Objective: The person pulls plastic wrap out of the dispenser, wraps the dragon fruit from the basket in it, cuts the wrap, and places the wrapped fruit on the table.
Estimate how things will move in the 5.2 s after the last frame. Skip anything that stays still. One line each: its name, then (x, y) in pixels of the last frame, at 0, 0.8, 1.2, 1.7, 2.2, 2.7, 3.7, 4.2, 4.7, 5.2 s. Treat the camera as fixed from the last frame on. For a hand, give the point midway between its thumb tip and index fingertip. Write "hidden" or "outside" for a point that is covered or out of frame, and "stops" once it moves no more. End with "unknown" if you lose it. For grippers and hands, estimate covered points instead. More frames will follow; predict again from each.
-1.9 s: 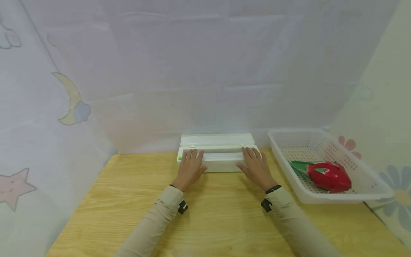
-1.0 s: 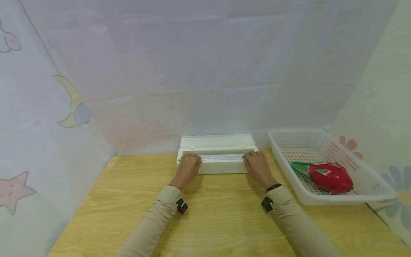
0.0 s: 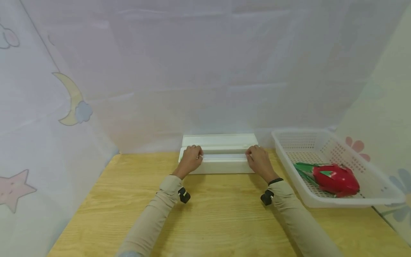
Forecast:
left hand: (206, 156) (200, 153) (199, 153) (198, 152) (198, 151) (196, 151) (195, 151) (194, 151) stops
right hand: (252, 155) (255, 154) (256, 153) (258, 151) (259, 151) (261, 150) (263, 150) (265, 149) (265, 148) (267, 146)

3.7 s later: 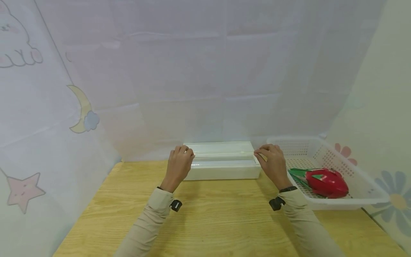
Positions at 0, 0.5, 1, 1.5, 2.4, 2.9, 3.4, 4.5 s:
left hand: (197, 156) (196, 155) (195, 153) (195, 153) (194, 154) (193, 155) (193, 158) (191, 167)
right hand: (260, 154) (262, 154) (262, 152) (264, 151) (267, 151) (269, 152) (272, 155) (277, 163)

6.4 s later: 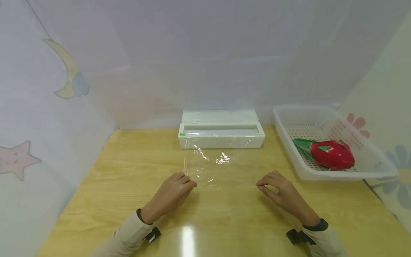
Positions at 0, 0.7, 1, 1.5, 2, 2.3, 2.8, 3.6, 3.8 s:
left hand: (198, 187) (198, 193) (202, 191) (198, 172) (202, 169) (201, 169) (200, 165) (189, 149) (188, 148)
right hand: (263, 188) (261, 193) (261, 187) (286, 170) (331, 143) (339, 143) (329, 148) (333, 152) (332, 152)

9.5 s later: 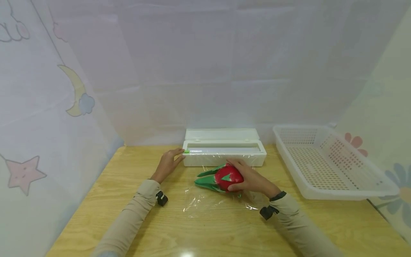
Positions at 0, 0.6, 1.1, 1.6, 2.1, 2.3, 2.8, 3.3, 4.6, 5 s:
left hand: (188, 154) (189, 154) (187, 153) (187, 158) (195, 172) (199, 178) (202, 190) (203, 204) (199, 209) (198, 204)
right hand: (231, 174) (230, 174) (235, 170) (244, 168) (251, 172) (251, 174) (255, 186) (255, 204) (257, 212) (258, 204)

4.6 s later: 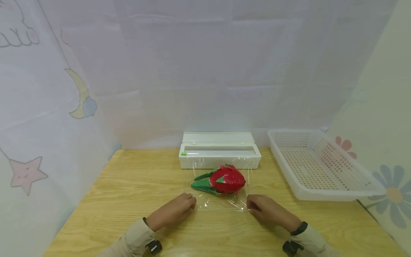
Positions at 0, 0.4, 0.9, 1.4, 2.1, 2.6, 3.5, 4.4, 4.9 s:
clear plastic wrap sheet: (220, 187) (220, 185) (219, 185) (219, 178) (220, 177) (221, 179) (223, 179) (223, 179) (222, 174)
left hand: (196, 211) (196, 205) (197, 207) (198, 192) (202, 186) (203, 181) (209, 181) (211, 190) (213, 184)
right hand: (254, 213) (254, 205) (250, 205) (250, 200) (247, 194) (250, 193) (248, 191) (242, 181) (241, 171)

